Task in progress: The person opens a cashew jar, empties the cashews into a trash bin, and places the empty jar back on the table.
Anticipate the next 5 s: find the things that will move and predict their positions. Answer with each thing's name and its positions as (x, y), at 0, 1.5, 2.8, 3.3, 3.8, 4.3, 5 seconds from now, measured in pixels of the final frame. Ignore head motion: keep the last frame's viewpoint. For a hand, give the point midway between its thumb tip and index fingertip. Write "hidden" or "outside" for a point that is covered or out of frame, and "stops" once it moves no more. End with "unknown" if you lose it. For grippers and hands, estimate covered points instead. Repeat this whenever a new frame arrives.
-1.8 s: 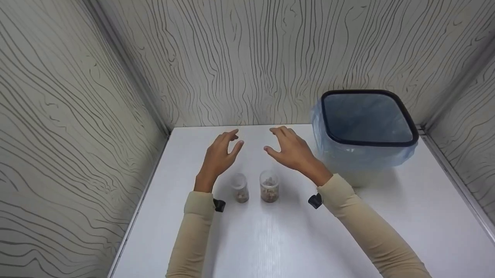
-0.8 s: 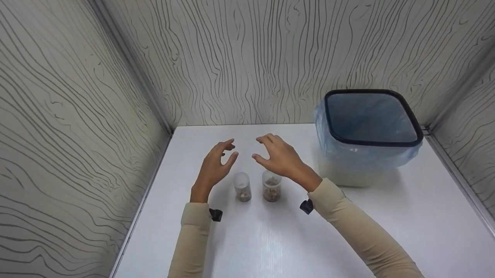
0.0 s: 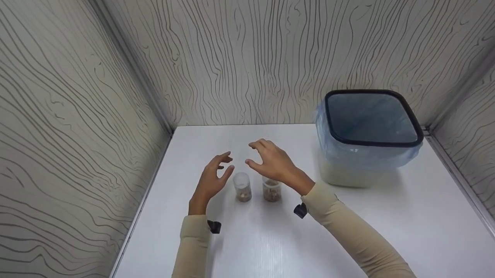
small clear cashew jar: (243, 189) (243, 189) (240, 189) (241, 188) (239, 185) (240, 181) (241, 177)
clear plastic jar lid: (241, 179) (241, 179) (241, 180) (241, 180) (241, 176) (242, 173) (246, 168)
left hand: (239, 166) (249, 185) (253, 188) (254, 188) (253, 184) (253, 181) (256, 180)
right hand: (254, 160) (244, 178) (246, 187) (246, 187) (247, 184) (246, 179) (249, 174)

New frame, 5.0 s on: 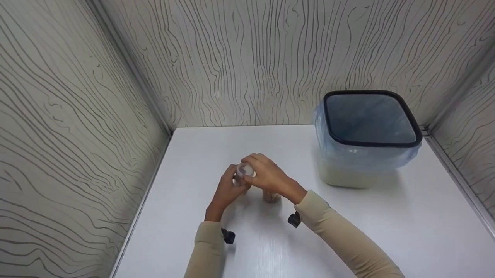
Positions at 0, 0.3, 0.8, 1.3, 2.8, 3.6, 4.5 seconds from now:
small clear cashew jar: (241, 178) (242, 176) (244, 172) (246, 169) (256, 160) stops
clear plastic jar lid: (245, 170) (246, 168) (249, 165) (250, 161) (260, 154) (263, 150) (263, 148)
left hand: (256, 181) (257, 179) (259, 176) (260, 173) (266, 163) (268, 163) (269, 161)
right hand: (249, 176) (250, 174) (252, 171) (254, 167) (265, 152) stops

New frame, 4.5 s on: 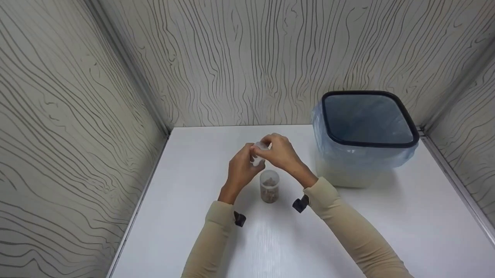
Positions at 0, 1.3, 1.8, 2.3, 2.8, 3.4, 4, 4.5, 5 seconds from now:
right hand: (262, 153) (260, 154) (262, 154) (261, 150) (266, 142) (268, 142) (267, 149) stops

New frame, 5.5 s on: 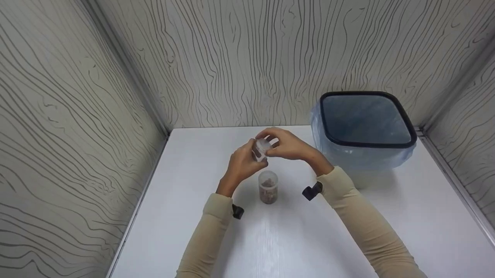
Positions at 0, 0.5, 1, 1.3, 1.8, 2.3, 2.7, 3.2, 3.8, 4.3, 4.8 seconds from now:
right hand: (267, 152) (266, 150) (267, 143) (269, 142) (268, 148) (267, 149) (267, 149) (268, 151) (267, 151) (267, 145) (272, 139)

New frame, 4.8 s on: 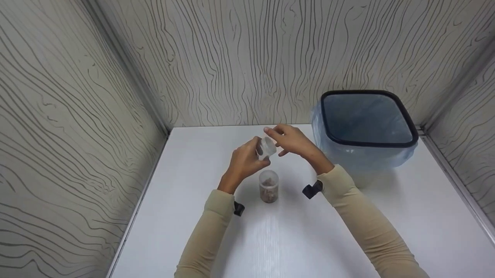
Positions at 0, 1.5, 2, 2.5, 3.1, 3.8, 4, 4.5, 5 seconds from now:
clear plastic jar lid: (268, 144) (267, 143) (268, 143) (268, 143) (270, 142) (274, 140) (275, 140) stops
right hand: (273, 139) (269, 151) (270, 151) (270, 150) (272, 149) (276, 147) (278, 146) stops

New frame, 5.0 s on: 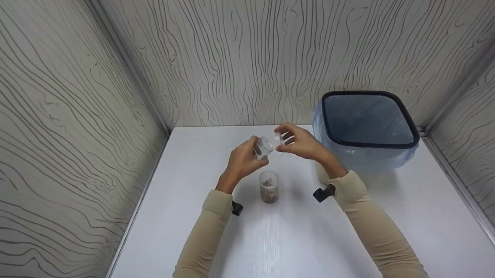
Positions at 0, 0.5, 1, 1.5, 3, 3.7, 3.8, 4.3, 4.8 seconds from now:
clear plastic jar lid: (279, 141) (282, 141) (284, 142) (286, 145) (289, 153) (288, 158) (288, 159) (288, 163) (289, 168)
right hand: (282, 147) (286, 148) (287, 149) (288, 152) (293, 160) (292, 164) (292, 166) (292, 170) (294, 175)

